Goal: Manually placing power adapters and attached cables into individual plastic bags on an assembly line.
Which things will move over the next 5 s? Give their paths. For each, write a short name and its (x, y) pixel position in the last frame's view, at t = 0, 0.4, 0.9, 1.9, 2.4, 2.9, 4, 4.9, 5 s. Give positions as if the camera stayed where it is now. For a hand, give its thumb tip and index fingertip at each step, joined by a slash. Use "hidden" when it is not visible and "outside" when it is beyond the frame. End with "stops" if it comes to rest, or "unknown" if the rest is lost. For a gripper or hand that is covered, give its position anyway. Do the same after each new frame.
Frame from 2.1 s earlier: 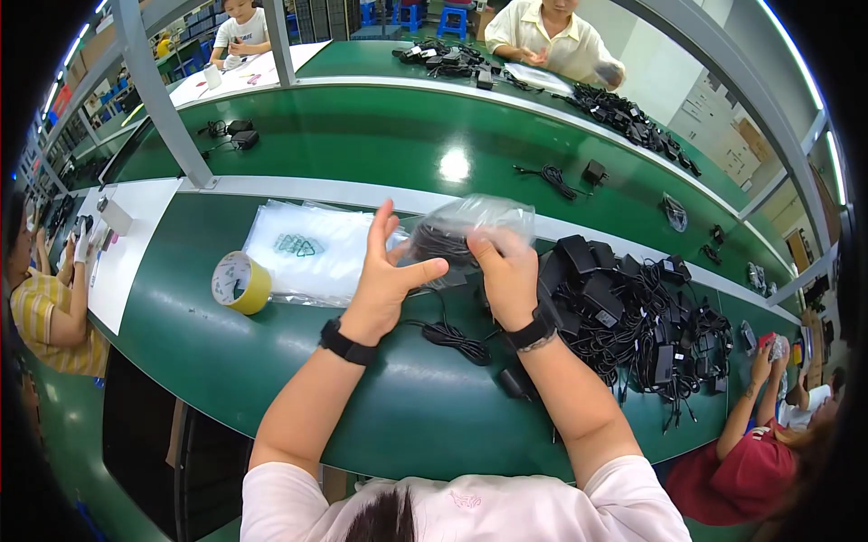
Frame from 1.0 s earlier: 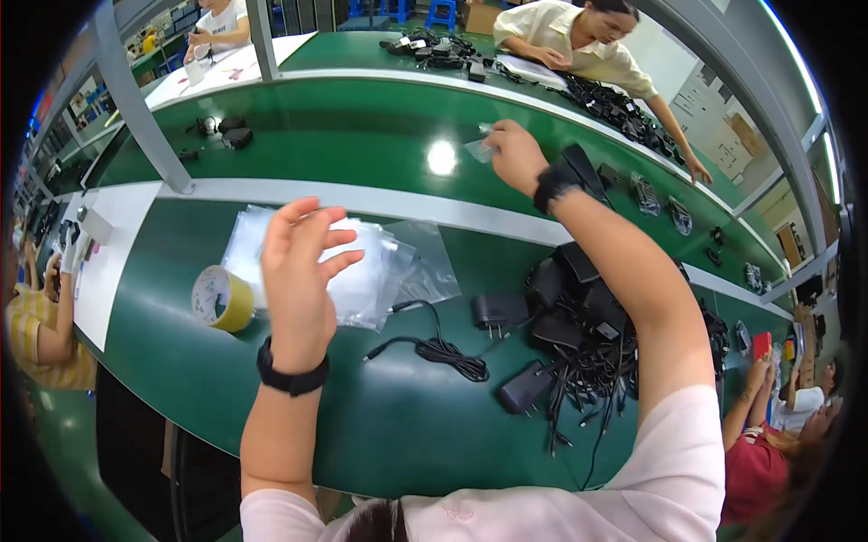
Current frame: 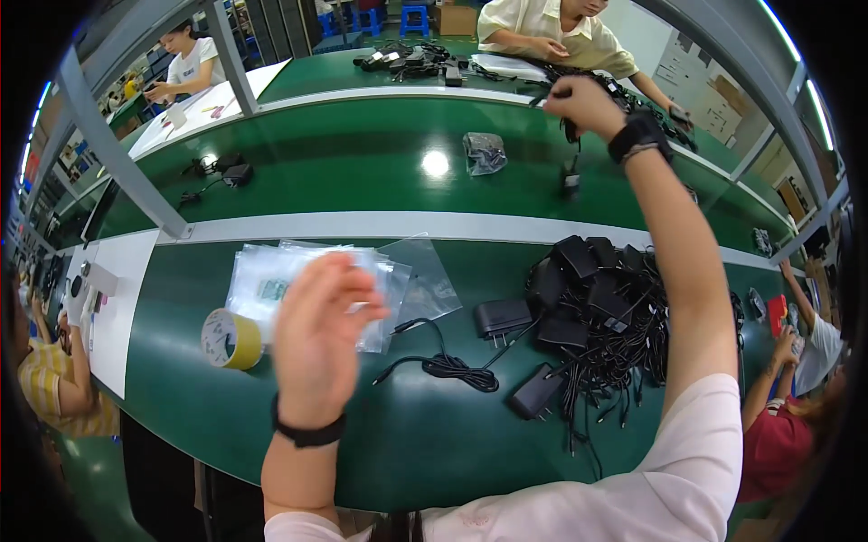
black power adapter with cable: (571, 176) (276, 280) (260, 299) (390, 325) (400, 366) (398, 319) (493, 254) (504, 284) (487, 292)
clear plastic bag: hidden hidden hidden hidden hidden (284, 320) (319, 296) (428, 299) (427, 310)
left hand: (324, 271)/(345, 258) (289, 240)/(323, 229) (263, 282)/(263, 228) (387, 284)/(383, 276) (441, 355)/(408, 330) (434, 303)/(395, 286) (316, 311)/(296, 315) (423, 304)/(393, 324) (430, 308)/(403, 328)
right hand: (547, 105)/(554, 106) (574, 397)/(563, 364) (500, 332)/(489, 307) (450, 314)/(437, 289) (452, 283)/(412, 311) (475, 299)/(430, 284) (500, 243)/(501, 217) (526, 265)/(505, 256) (519, 267)/(492, 265)

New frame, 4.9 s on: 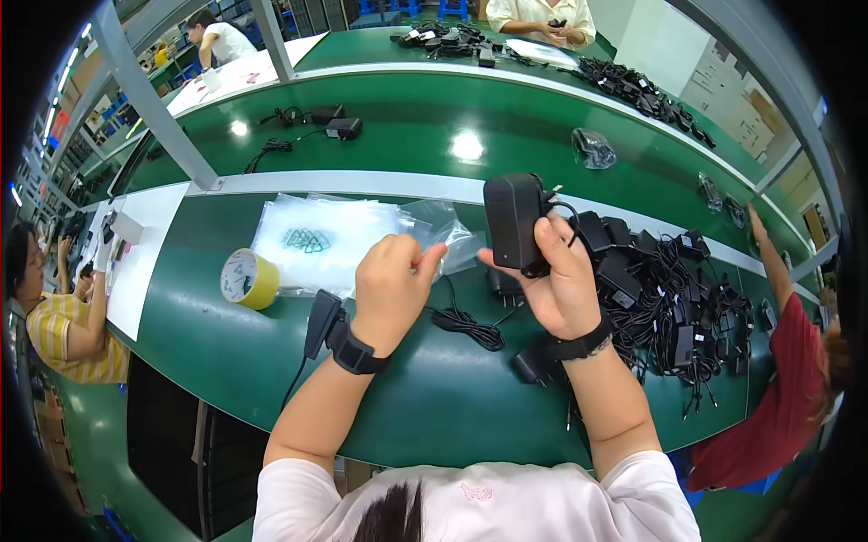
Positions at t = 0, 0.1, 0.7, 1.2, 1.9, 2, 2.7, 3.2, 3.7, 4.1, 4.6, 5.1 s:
black power adapter with cable: (515, 221) (499, 225) (525, 219) (476, 272) (543, 234) (502, 233) (471, 235) (437, 176) (401, 227) (410, 247) (431, 225) (421, 236)
clear plastic bag: (448, 244) (446, 246) (494, 264) (451, 229) (473, 239) (465, 258) (437, 229) (427, 174) (401, 232) (425, 254) (453, 239) (452, 254)
left hand: (443, 251)/(412, 265) (449, 255)/(422, 269) (492, 273)/(473, 264) (464, 238)/(460, 239) (444, 227)/(438, 225) (447, 226)/(446, 224) (475, 242)/(473, 228) (487, 245)/(488, 226) (488, 267)/(488, 256) (403, 193)/(421, 202) (441, 251)/(423, 220) (443, 236)/(440, 208)
right hand: (540, 219)/(522, 211) (534, 219)/(509, 216) (549, 225)/(539, 208) (484, 284)/(486, 244) (561, 241)/(541, 194) (529, 236)/(521, 193) (474, 243)/(475, 193) (458, 183)/(460, 152) (419, 241)/(437, 179) (431, 279)/(428, 206) (453, 234)/(469, 196) (459, 245)/(467, 224)

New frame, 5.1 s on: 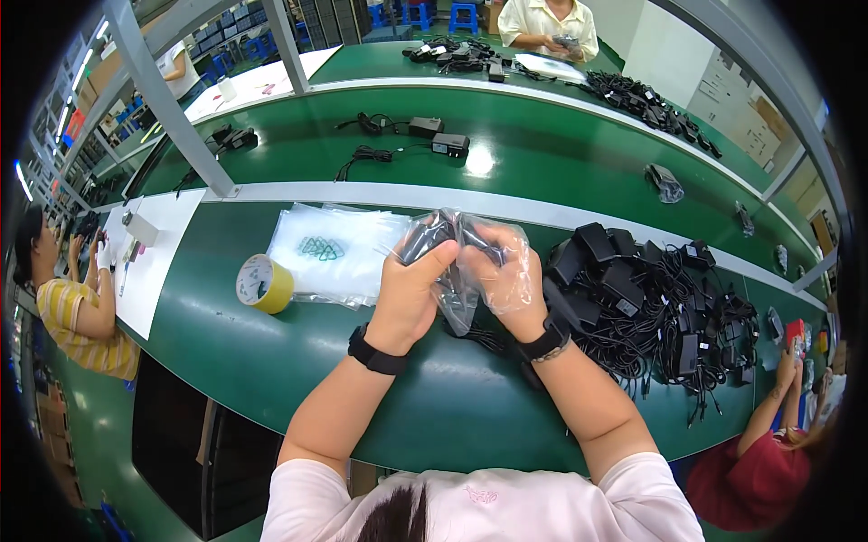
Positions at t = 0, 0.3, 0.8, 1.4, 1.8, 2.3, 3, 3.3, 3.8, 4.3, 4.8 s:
black power adapter with cable: (430, 244) (436, 247) (422, 244) (442, 252) (434, 261) (395, 250) (408, 270) (395, 270) (430, 260) (446, 278) (444, 270)
clear plastic bag: (458, 260) (461, 261) (459, 255) (472, 261) (462, 267) (434, 254) (453, 267) (445, 260) (463, 250) (448, 262) (445, 256)
left hand: (451, 244)/(448, 218) (458, 261)/(446, 217) (430, 248)/(415, 209) (457, 284)/(441, 214) (450, 286)/(435, 227) (409, 267)/(393, 214) (412, 283)/(409, 223) (400, 281)/(393, 220) (459, 292)/(416, 219) (430, 260)/(436, 275) (423, 257)/(433, 257)
right hand: (466, 253)/(474, 233) (472, 251)/(464, 246) (477, 259)/(464, 235) (467, 267)/(481, 267) (455, 283)/(471, 269) (504, 216)/(514, 213) (477, 308)/(468, 279) (595, 207)/(581, 189) (480, 251)/(466, 239) (508, 225)/(489, 233) (463, 251)/(443, 255)

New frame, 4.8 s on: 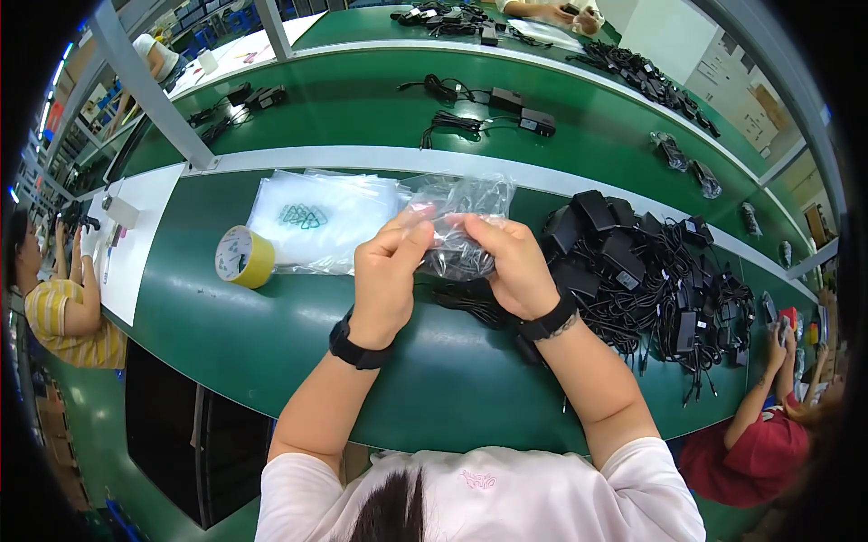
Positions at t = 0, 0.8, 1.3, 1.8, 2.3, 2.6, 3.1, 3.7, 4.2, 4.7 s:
black power adapter with cable: (457, 247) (583, 115) (623, 138) (662, 165) stops
clear plastic bag: (458, 230) (579, 113) (621, 137) (662, 165) stops
black power adapter with cable: (538, 122) (538, 122) (538, 122) (586, 92) (327, 214) (453, 252) (469, 256) (471, 259) (464, 264) (444, 264)
left hand: (425, 229)/(435, 228) (401, 218)/(410, 225) (382, 225)/(387, 230) (372, 216)/(389, 222) (348, 205)/(359, 170) (408, 243)/(422, 197) (460, 261)/(461, 228) (464, 264)/(466, 234) (463, 259)/(469, 237) (451, 263)/(460, 236)
right hand: (468, 222)/(444, 226) (599, 134)/(582, 119) (565, 120)/(573, 108) (504, 120)/(517, 106) (518, 282)/(508, 254) (521, 242)/(530, 182) (487, 253)/(491, 202) (482, 255)/(486, 212) (480, 262)/(483, 222) (492, 280)/(467, 233)

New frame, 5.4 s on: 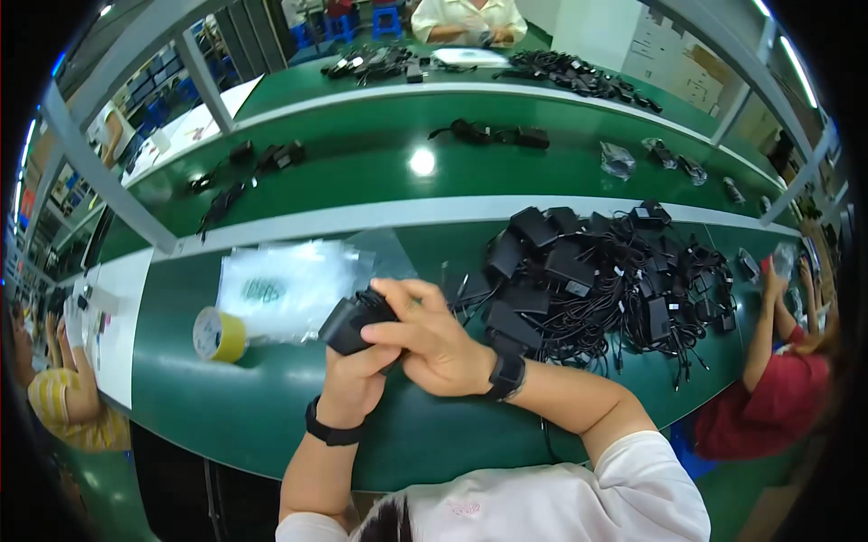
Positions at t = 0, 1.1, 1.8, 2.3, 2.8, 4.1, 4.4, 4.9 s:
black power adapter with cable: (357, 324) (369, 315) (375, 308) (422, 253) (413, 250) (433, 244) (442, 237) (457, 250)
clear plastic bag: hidden hidden (261, 309) (289, 292) (289, 295) (309, 316) (388, 289) (408, 291)
left hand: (391, 346)/(383, 301) (397, 323)/(386, 291) (390, 330)/(374, 261) (291, 296)/(287, 301) (278, 305)/(277, 288) (334, 318)/(312, 333) (424, 307)/(396, 319) (396, 289)/(383, 302)
right hand: (409, 345)/(367, 328) (404, 323)/(388, 301) (398, 329)/(396, 286) (435, 255)/(426, 240) (427, 261)/(422, 239) (452, 242)/(433, 238) (477, 236)/(442, 245) (460, 280)/(468, 238)

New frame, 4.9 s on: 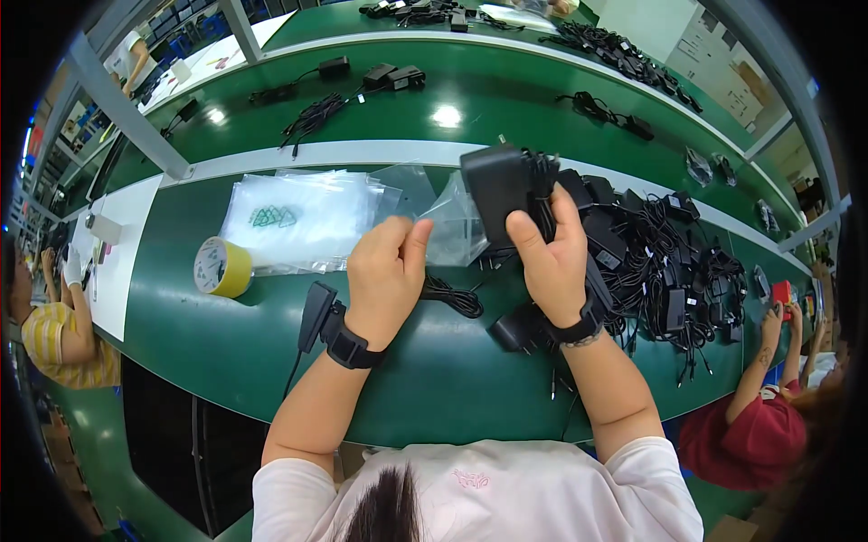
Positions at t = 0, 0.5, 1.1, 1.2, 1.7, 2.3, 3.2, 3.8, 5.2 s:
black power adapter with cable: (502, 192) (440, 257) (430, 243) (424, 249) (430, 227) (423, 263) (404, 217) (389, 181) (396, 225)
clear plastic bag: (452, 224) (344, 204) (354, 201) (348, 194) (334, 136) (326, 207) (381, 209) (368, 194) (344, 253)
left hand: (425, 227)/(409, 239) (428, 215)/(418, 223) (400, 206)/(403, 214) (417, 214)/(417, 219) (377, 203)/(367, 211) (404, 204)/(400, 206) (425, 231)/(423, 231) (457, 246)/(453, 239) (406, 234)/(414, 214)
right hand: (502, 223)/(514, 183) (447, 277)/(442, 236) (447, 271)/(448, 224) (443, 271)/(440, 228) (449, 240)/(454, 197) (434, 284)/(429, 236) (440, 256)/(443, 242) (414, 207)/(417, 161) (430, 218)/(429, 190)

